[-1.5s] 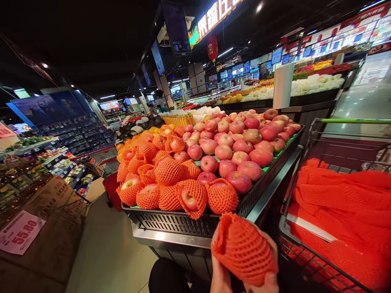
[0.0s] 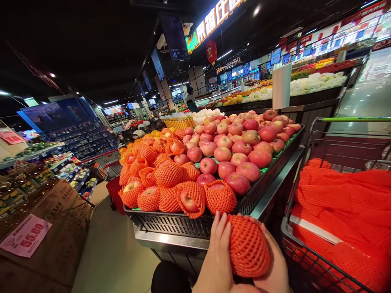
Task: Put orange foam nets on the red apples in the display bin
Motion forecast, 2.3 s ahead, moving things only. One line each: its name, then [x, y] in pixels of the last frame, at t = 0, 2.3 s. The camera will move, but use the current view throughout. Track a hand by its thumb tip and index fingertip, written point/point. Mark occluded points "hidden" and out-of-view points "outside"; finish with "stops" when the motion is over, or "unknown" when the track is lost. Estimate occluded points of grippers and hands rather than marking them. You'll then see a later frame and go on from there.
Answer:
right hand: [259, 224]/[249, 220] [340, 236]/[354, 234]

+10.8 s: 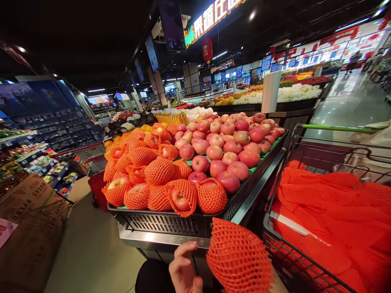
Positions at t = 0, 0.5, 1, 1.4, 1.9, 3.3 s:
orange foam net: hidden hidden [215, 252] [222, 261] hidden [255, 247]
red apple: hidden hidden [214, 251] [220, 261] hidden [251, 249]

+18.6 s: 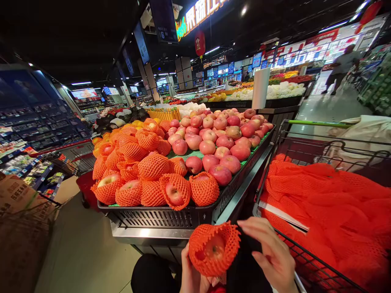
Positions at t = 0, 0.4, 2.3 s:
red apple: [213, 248] [216, 238] [234, 236]
orange foam net: [213, 248] [216, 236] [232, 238]
left hand: [190, 241]/[212, 247] [193, 242]/[224, 250] [250, 274]/[211, 211]
right hand: [247, 253]/[238, 230] [226, 260]/[216, 219] unknown

